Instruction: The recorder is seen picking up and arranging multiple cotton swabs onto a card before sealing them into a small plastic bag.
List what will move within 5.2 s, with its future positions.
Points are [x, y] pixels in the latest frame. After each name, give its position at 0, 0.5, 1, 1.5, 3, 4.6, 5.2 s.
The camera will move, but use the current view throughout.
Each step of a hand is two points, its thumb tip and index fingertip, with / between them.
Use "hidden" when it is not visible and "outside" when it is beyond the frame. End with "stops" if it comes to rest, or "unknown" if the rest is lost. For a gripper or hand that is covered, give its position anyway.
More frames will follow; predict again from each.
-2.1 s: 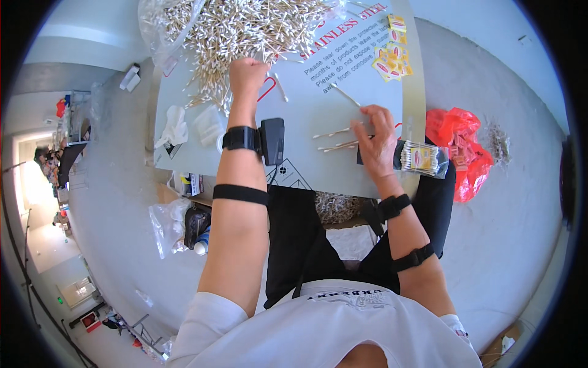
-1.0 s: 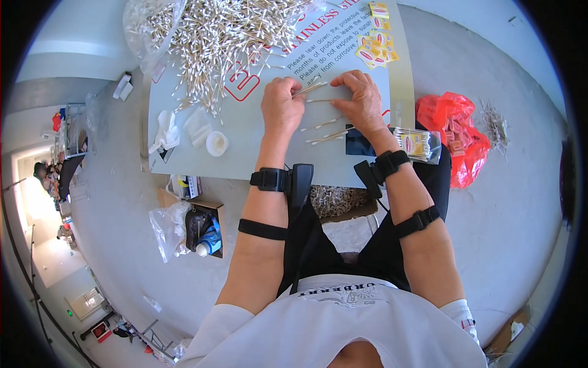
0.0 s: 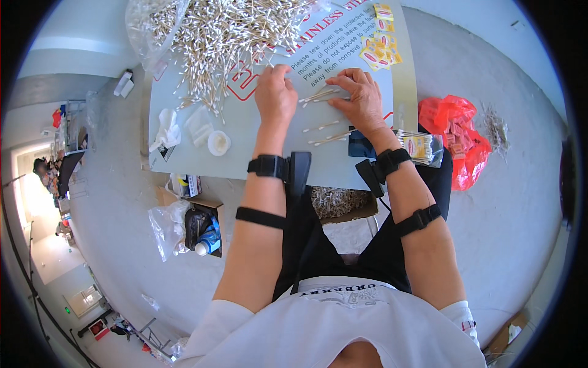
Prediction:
bundle of cotton swabs: [320, 95] [323, 95] [331, 111] [329, 119] stops
left hand: [291, 81]/[292, 76] [305, 69]/[305, 67] [321, 105]/[321, 103] [278, 58]/[265, 63] [280, 77]/[277, 74] [274, 76]/[270, 77] [286, 79]/[282, 73]
right hand: [334, 102]/[329, 83] [336, 102]/[333, 79] [336, 109]/[339, 99] [335, 103]/[345, 103] [324, 92]/[322, 88] stops

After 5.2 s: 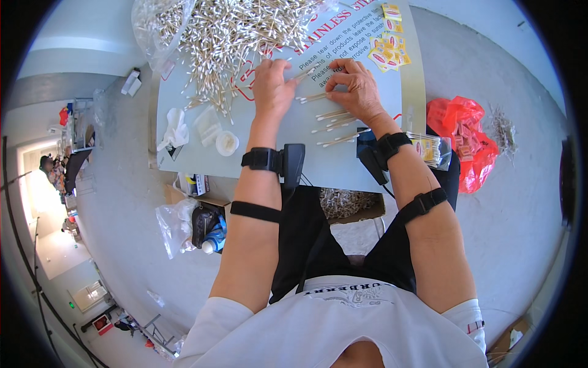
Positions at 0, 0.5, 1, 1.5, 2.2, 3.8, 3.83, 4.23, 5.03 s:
bundle of cotton swabs: [334, 120] [350, 115] [353, 111] [350, 127] [354, 122] [355, 114] [354, 115] [358, 116] [365, 125]
left hand: [294, 79]/[290, 73] [336, 105]/[335, 102] [361, 120]/[340, 85] [328, 116]/[310, 91] [342, 159]/[346, 151] [344, 125]/[345, 116] [344, 125]/[344, 119] [347, 120]/[349, 115] [373, 142]/[361, 103]
right hand: [332, 95]/[331, 91] [361, 101]/[362, 97] [381, 111]/[374, 99] [387, 107]/[379, 93] [408, 115]/[395, 103] [365, 129]/[366, 125] [364, 129]/[364, 126] [366, 133]/[365, 130] [398, 126]/[393, 118]

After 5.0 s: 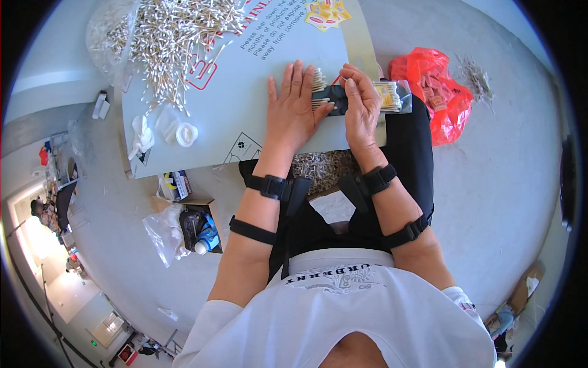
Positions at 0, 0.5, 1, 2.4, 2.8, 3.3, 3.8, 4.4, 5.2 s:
bundle of cotton swabs: [317, 88] [313, 93] [310, 97] [321, 93] stops
left hand: [328, 103]/[308, 67] [286, 79]/[273, 63] [273, 73]/[270, 57] [308, 75]/[291, 56] unknown
right hand: [348, 79]/[342, 73] [336, 70]/[334, 55] [332, 69]/[327, 58] [341, 68]/[331, 57] [345, 73]/[337, 60] [348, 108]/[346, 102] [342, 115]/[339, 109] [341, 115]/[340, 108] [339, 111]/[338, 98]

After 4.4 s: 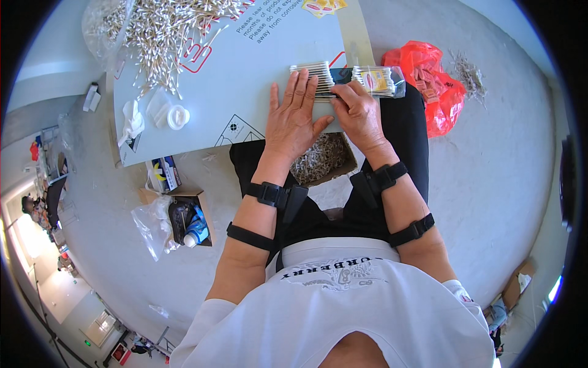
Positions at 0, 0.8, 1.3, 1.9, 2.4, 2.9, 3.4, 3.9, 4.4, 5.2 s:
clear swab bag with yellow label: [379, 81] [379, 81] [379, 81] [379, 81] [379, 81] [379, 81] [379, 81] [379, 81] [364, 80] [366, 81]
bundle of cotton swabs: [315, 80] [316, 81] [317, 83] [318, 85] [319, 86] [322, 89] [317, 87] [319, 84] [323, 84] [354, 81]
three cotton swabs: hidden hidden hidden [310, 67] [310, 66] [296, 51] [298, 39] stops
right hand: [335, 99]/[335, 92] [334, 96]/[333, 82] [331, 95]/[330, 82] [329, 93]/[329, 76] [328, 89]/[329, 72] [310, 47]/[309, 43] [342, 74]/[339, 61] [331, 88]/[328, 66] [363, 79]/[372, 54] [373, 81]/[372, 62]

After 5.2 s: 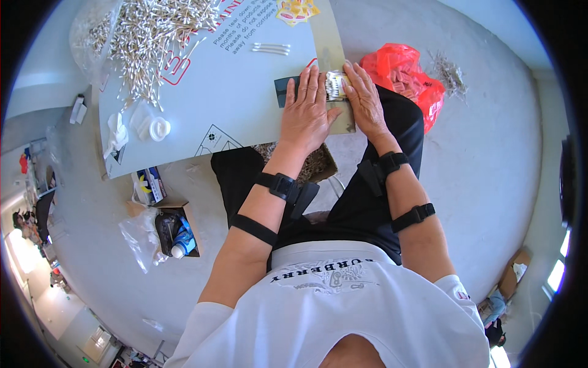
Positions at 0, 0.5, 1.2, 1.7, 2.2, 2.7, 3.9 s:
bundle of cotton swabs: [327, 86] [324, 87] [315, 87] [313, 89] [315, 89] [321, 87] [331, 85]
left hand: [336, 108]/[323, 73] [312, 71]/[311, 56] [307, 70]/[307, 68] [297, 73]/[299, 71] [302, 72]/[305, 71] [307, 63]/[307, 50] [302, 74]/[302, 61]
right hand: [347, 85]/[346, 66] [364, 67]/[351, 74] [352, 70]/[349, 77] [352, 71]/[350, 78] [357, 68]/[351, 76] [364, 67]/[351, 73] [356, 64]/[349, 79]

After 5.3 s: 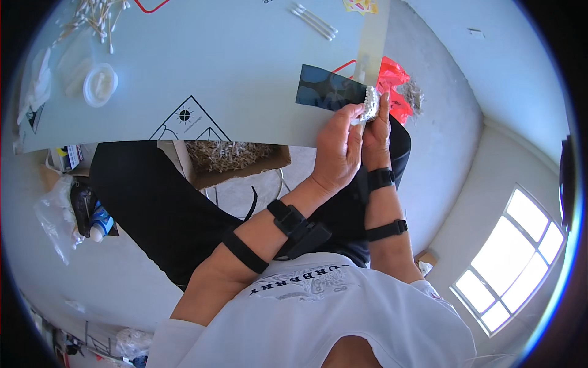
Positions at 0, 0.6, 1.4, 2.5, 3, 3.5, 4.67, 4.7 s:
three cotton swabs: [314, 21] [314, 21] [314, 21] [285, 68] [287, 71] [279, 71] stops
left hand: [360, 124]/[360, 106] [369, 133]/[369, 98] [330, 96]/[325, 80] [208, 33]/[202, 17] [252, 31]/[256, 25] outside outside/[191, 0] [206, 1]/[194, 5]
right hand: [386, 95]/[365, 91] [390, 100]/[369, 98] [373, 92]/[364, 90] [293, 73]/[298, 67] [284, 71]/[297, 50] stops

